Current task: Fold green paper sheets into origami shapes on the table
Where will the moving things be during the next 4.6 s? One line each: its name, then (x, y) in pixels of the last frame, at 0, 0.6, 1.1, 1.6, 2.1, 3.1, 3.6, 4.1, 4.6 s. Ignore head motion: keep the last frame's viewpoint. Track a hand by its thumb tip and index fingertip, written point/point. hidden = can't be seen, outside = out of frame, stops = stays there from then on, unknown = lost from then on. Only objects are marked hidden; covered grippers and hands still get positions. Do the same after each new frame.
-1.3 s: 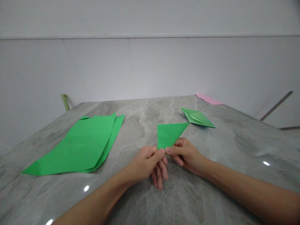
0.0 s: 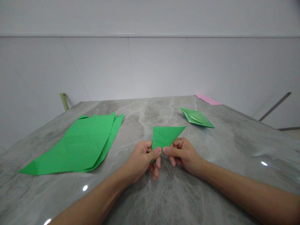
small green folded origami paper: (164, 137) (159, 140) (158, 141) (158, 140) (158, 141) (156, 145) (155, 146) (159, 145) (156, 158)
left hand: (167, 148)/(163, 155) (166, 148)/(163, 160) (164, 147)/(159, 162) (163, 147)/(159, 160) (164, 147)/(159, 161) (165, 148)/(162, 152) (165, 147)/(163, 150) (169, 154)/(168, 153) (162, 145)/(157, 142)
right hand: (162, 149)/(172, 162) (162, 147)/(172, 162) (164, 141)/(171, 153) (162, 147)/(170, 156) (163, 146)/(176, 158) (167, 140)/(176, 149) (168, 137)/(177, 147) (163, 148)/(171, 156) (164, 149)/(172, 155)

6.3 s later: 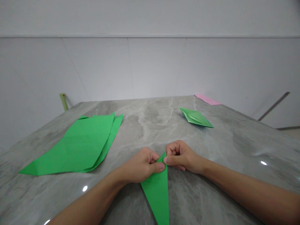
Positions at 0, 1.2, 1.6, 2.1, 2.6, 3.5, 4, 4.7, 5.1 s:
small green folded origami paper: (158, 186) (154, 181) (152, 182) (156, 181) (155, 177) (161, 186) (157, 178) (155, 161) (147, 151)
left hand: (171, 169)/(153, 173) (162, 154)/(152, 163) (162, 156)/(152, 165) (168, 158)/(162, 165) (163, 148)/(160, 161) (160, 148)/(156, 160) (153, 140)/(151, 152) (150, 138)/(147, 151) (140, 131)/(138, 145)
right hand: (163, 161)/(172, 163) (163, 157)/(170, 159) (164, 155)/(171, 157) (161, 151)/(169, 153) (160, 152)/(167, 159) (158, 157)/(170, 166) (155, 166)/(166, 170) (157, 159)/(166, 167) (159, 169)/(168, 172)

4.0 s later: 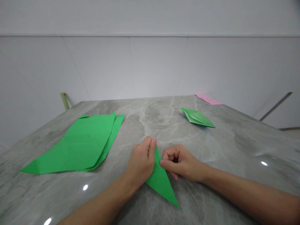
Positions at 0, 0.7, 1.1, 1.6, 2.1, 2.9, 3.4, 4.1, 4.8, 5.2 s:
small green folded origami paper: (159, 178) (157, 160) (148, 151) (152, 151) (163, 132) (161, 145) (162, 145) (159, 143) (160, 155) (164, 154)
left hand: (154, 139)/(152, 152) (152, 137)/(148, 151) (142, 131)/(140, 144) (147, 129)/(144, 144) (168, 147)/(166, 156) (159, 137)/(161, 149) (157, 139)/(156, 152) (154, 138)/(154, 151) (167, 146)/(164, 154) (140, 125)/(141, 134)
right hand: (157, 166)/(168, 170) (159, 158)/(168, 167) (162, 168)/(170, 171) (159, 155)/(168, 161) (160, 148)/(166, 153) (161, 155)/(165, 164) (163, 153)/(180, 163) (170, 139)/(181, 145) (161, 160)/(168, 168) (163, 158)/(173, 167)

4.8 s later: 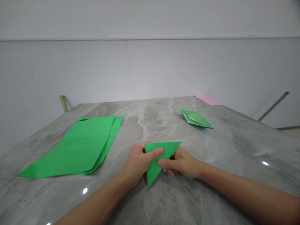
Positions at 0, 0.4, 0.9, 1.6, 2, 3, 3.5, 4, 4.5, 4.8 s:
small green folded origami paper: (157, 157) (161, 157) (163, 146) (160, 149) (161, 149) (159, 142) (161, 142) (164, 144) (167, 143) (163, 154)
left hand: (164, 148)/(162, 156) (137, 127)/(138, 136) (168, 159)/(163, 136) (169, 160)/(167, 136) (169, 161)/(169, 135) (152, 142)/(160, 137) (156, 144)/(160, 135) (156, 146)/(162, 137) (161, 145)/(165, 147) (159, 147)/(159, 151)
right hand: (158, 163)/(165, 170) (160, 161)/(170, 169) (159, 154)/(160, 154) (161, 153)/(158, 139) (163, 149)/(160, 139) (168, 139)/(160, 136) (161, 176)/(166, 123) (160, 164)/(170, 122) (162, 148)/(163, 145) (159, 149)/(167, 160)

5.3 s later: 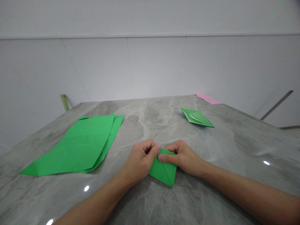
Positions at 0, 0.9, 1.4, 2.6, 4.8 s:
small green folded origami paper: (163, 166) (161, 165) (160, 165) (156, 148) (158, 144)
left hand: (161, 146)/(156, 158) (156, 143)/(153, 155) (156, 137)/(150, 153) (162, 150)/(159, 152) (164, 145)/(163, 143)
right hand: (158, 160)/(171, 165) (156, 161)/(165, 165) (156, 165)/(166, 166) (165, 137)/(173, 149) (179, 139)/(178, 129)

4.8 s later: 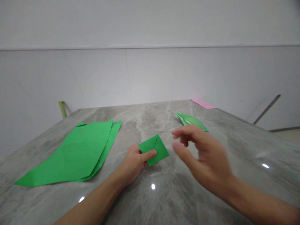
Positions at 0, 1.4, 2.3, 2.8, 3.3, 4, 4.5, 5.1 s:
small green folded origami paper: (154, 150) (159, 162) (157, 166) (157, 165) (157, 165) (149, 166) (157, 167) (152, 149)
left hand: (159, 152)/(160, 149) (161, 163)/(155, 153) (160, 158)/(155, 164) (160, 156)/(157, 162) (161, 156)/(158, 159) (150, 144)/(142, 159) (158, 155)/(150, 171) (153, 148)/(151, 163)
right hand: (173, 146)/(173, 135) (157, 144)/(165, 157) (160, 143)/(161, 152) (185, 174)/(179, 157) unknown

